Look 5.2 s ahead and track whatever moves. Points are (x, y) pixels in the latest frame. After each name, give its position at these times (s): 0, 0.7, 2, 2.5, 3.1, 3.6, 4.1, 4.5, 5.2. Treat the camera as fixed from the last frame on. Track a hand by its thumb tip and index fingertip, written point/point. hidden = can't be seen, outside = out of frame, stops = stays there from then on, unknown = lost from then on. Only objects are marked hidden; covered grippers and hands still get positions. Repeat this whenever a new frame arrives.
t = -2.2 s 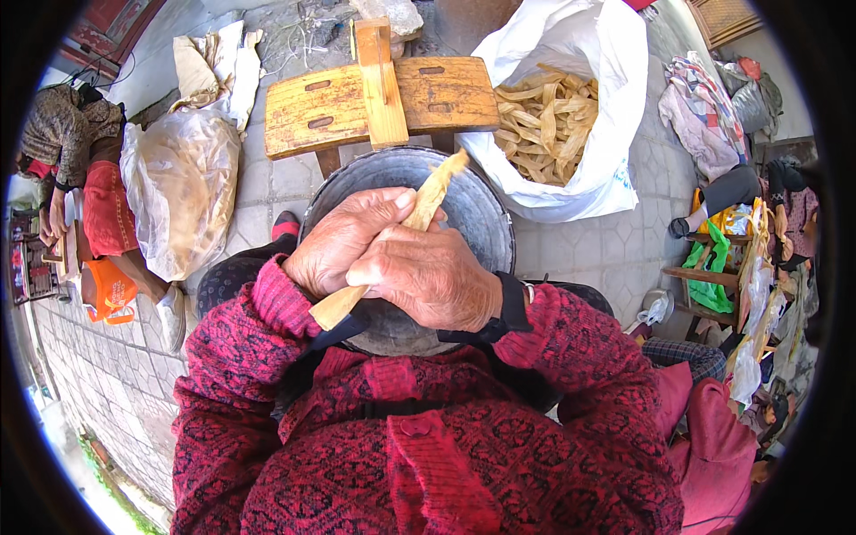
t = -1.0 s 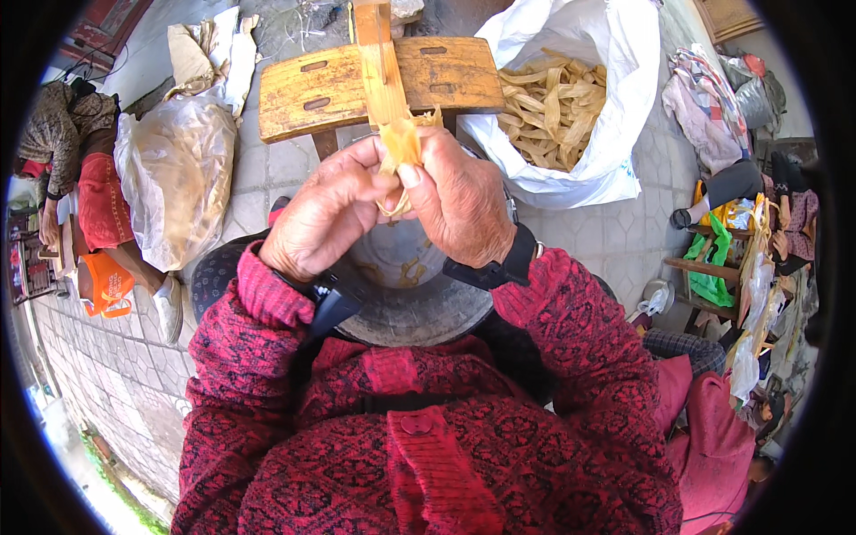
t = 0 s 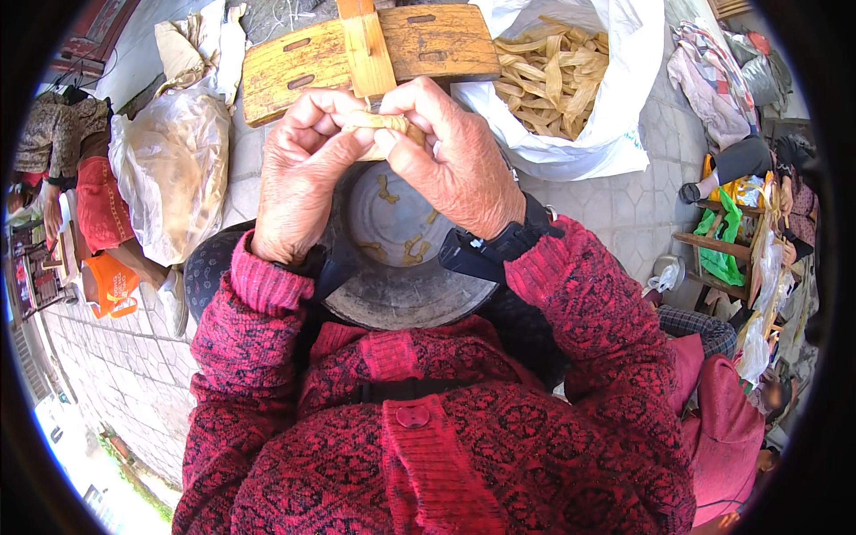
short tan tofu skin strip: (377, 130) (367, 129) (370, 143) (345, 159) (344, 148) (351, 142) (362, 93) (356, 14) (443, 20)
left hand: (364, 132)/(357, 107) (346, 143)/(348, 117) (365, 123)/(380, 93) (283, 127)/(364, 124) (388, 148)/(389, 140) (329, 131)/(324, 133) (336, 88)/(332, 87) (331, 20)/(331, 21) (376, 127)/(368, 154)
right hand: (380, 141)/(394, 114) (394, 131)/(380, 121) (390, 146)/(386, 127) (385, 185)/(386, 157) (396, 178)/(416, 164) (409, 164)/(429, 157) (419, 106)/(431, 103) (401, 16)/(413, 17) (467, 22)/(450, 17)

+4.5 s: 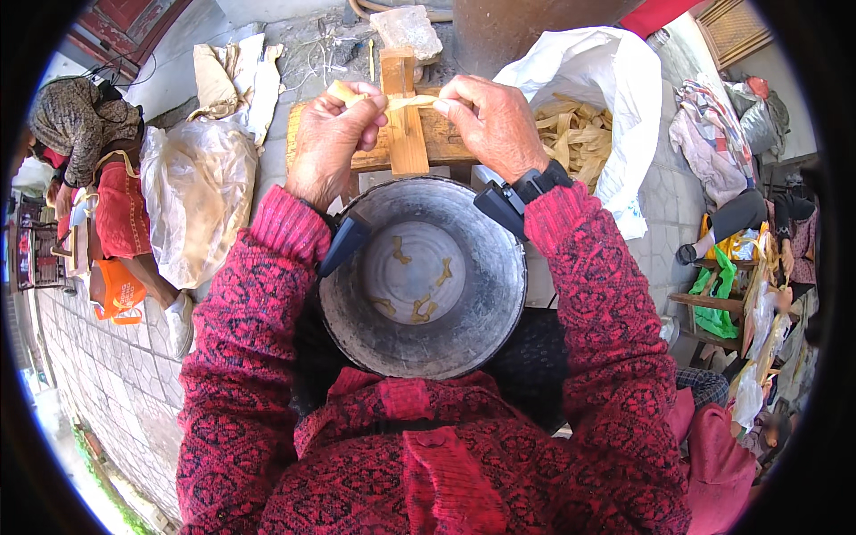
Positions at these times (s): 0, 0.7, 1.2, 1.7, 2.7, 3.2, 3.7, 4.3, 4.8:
short tan tofu skin strip: (405, 102) (471, 105) (478, 109) stops
long tan tofu skin strip: hidden hidden hidden hidden (505, 202) (490, 207) (545, 243) (495, 211) (501, 223)
left hand: (379, 99)/(379, 99) (407, 201)/(397, 223) (438, 272)/(425, 272) (445, 281)/(436, 264) (449, 232)/(456, 243) (472, 225)/(479, 225) (496, 310)/(515, 291) (485, 252)/(489, 246) (427, 179)/(505, 213)
right hand: (440, 104)/(449, 105) (491, 106)/(476, 99) (551, 165)/(552, 164) (519, 143)/(514, 128) (491, 261)/(493, 257) (464, 280)/(465, 280) (597, 180)/(565, 173) (503, 255)/(482, 220) (470, 280)/(449, 301)

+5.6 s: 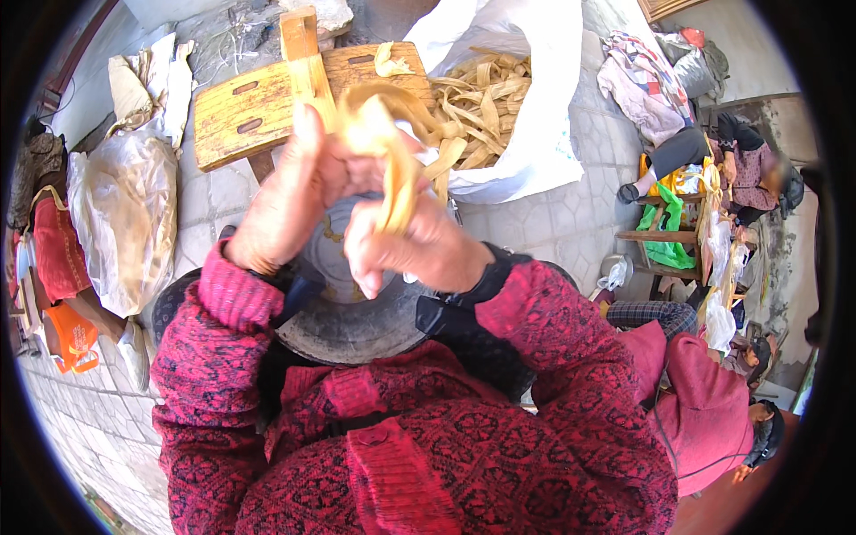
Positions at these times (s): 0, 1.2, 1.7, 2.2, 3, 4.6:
long tan tofu skin strip: (388, 147) (377, 188) (365, 222) (392, 172) (404, 152) (435, 162)
left hand: (300, 99)/(415, 150) (376, 190)/(388, 205) (356, 200)/(364, 223) (293, 150)/(346, 136) (362, 201)/(366, 180) (335, 205)/(335, 192)
right hand: (364, 248)/(356, 258) (388, 180)/(387, 150) (350, 242)/(349, 189) (393, 179)/(398, 178) (386, 167)/(365, 164) (338, 198)/(345, 205)

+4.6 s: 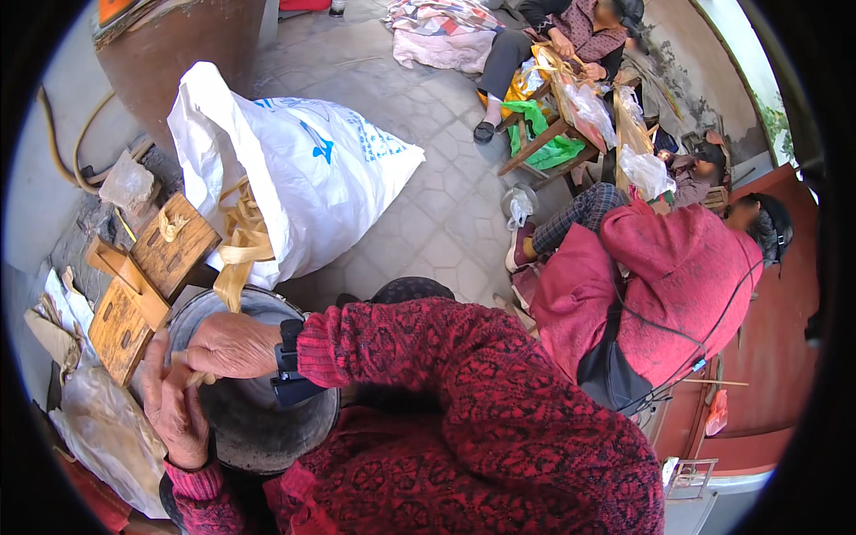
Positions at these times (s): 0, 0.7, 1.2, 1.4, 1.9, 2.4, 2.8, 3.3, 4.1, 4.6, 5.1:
long tan tofu skin strip: (230, 288) (231, 281) (230, 283) (229, 281) (228, 276) (230, 277) (227, 283) (212, 335) (164, 343) (138, 267) (186, 291)
left hand: (185, 373)/(178, 365) (182, 380)/(163, 335) (189, 364)/(171, 316) (168, 365)/(184, 327) (140, 364)/(172, 340) (130, 361)/(157, 345) (111, 363)/(137, 340) (173, 346)/(175, 336) (126, 350)/(127, 347) (112, 278)/(117, 276) (167, 334)/(162, 357)
right hand: (188, 364)/(203, 360) (185, 363)/(195, 350) (182, 361)/(182, 344) (185, 359)/(183, 314) (190, 356)/(213, 342) (205, 366)/(212, 352) (211, 359)/(221, 344) (224, 350)/(214, 332) (179, 340)/(200, 337) (149, 262)/(161, 257) (191, 292)/(206, 290)

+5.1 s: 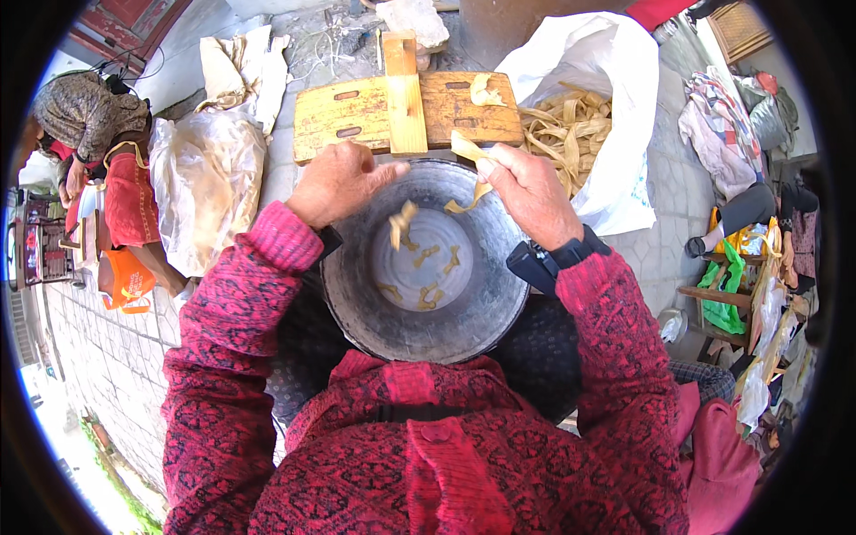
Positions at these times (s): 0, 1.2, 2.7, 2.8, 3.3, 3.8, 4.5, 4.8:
long tan tofu skin strip: (473, 158) (448, 224) (452, 225) (451, 221) (469, 227) (452, 207) (447, 103) (434, 115)
left hand: (405, 168)/(371, 178) (441, 221)/(462, 240) (450, 271)/(437, 181) (454, 260)/(439, 175) (379, 194)/(430, 225) (412, 187)/(427, 200) (380, 88)/(387, 90) (387, 96)/(388, 101)
right hand: (483, 165)/(489, 174) (371, 346)/(382, 335) (445, 220)/(440, 232) (439, 222)/(435, 232) (434, 239)/(451, 211) (457, 222)/(473, 208) (464, 119)/(479, 129) (449, 112)/(462, 121)

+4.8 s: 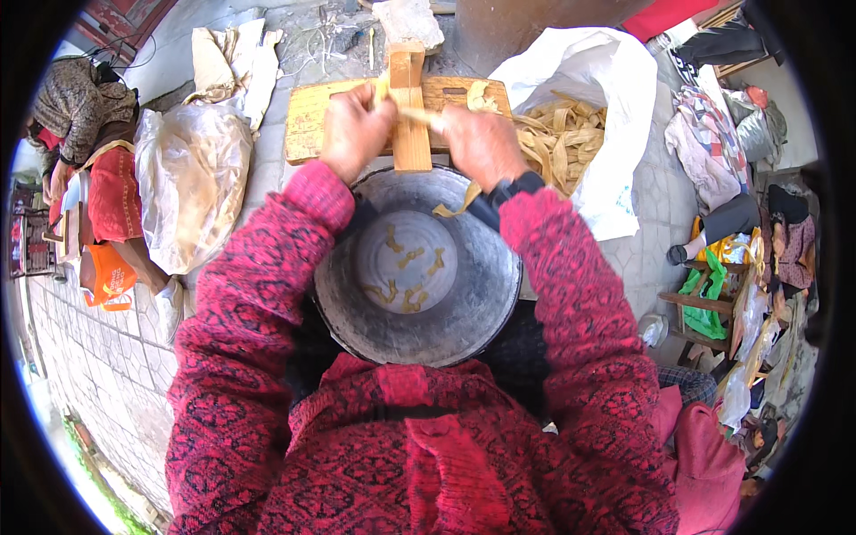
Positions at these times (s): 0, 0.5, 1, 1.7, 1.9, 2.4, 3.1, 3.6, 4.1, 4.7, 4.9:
long tan tofu skin strip: (431, 119) (444, 242) (429, 196) (431, 202) (424, 213) (430, 233) (434, 212) (428, 211) (424, 214) (445, 130) (464, 159)
left hand: (385, 98)/(386, 103) (424, 218)/(423, 240) (416, 225)/(422, 228) (407, 193)/(420, 166) (412, 207)/(435, 174) (434, 204)/(435, 172) (337, 134)/(422, 162) (366, 178)/(369, 175) (377, 169)/(382, 174) (377, 95)/(374, 99) (380, 130)/(373, 155)
right hand: (446, 117)/(458, 126) (365, 330)/(375, 315) (433, 197)/(427, 195) (428, 210)/(431, 199) (434, 216)/(427, 218) (431, 211)/(427, 216) (446, 223)/(466, 217) (449, 229)/(466, 227) (434, 222)/(445, 229) (455, 124)/(464, 133) (465, 163)/(472, 169)

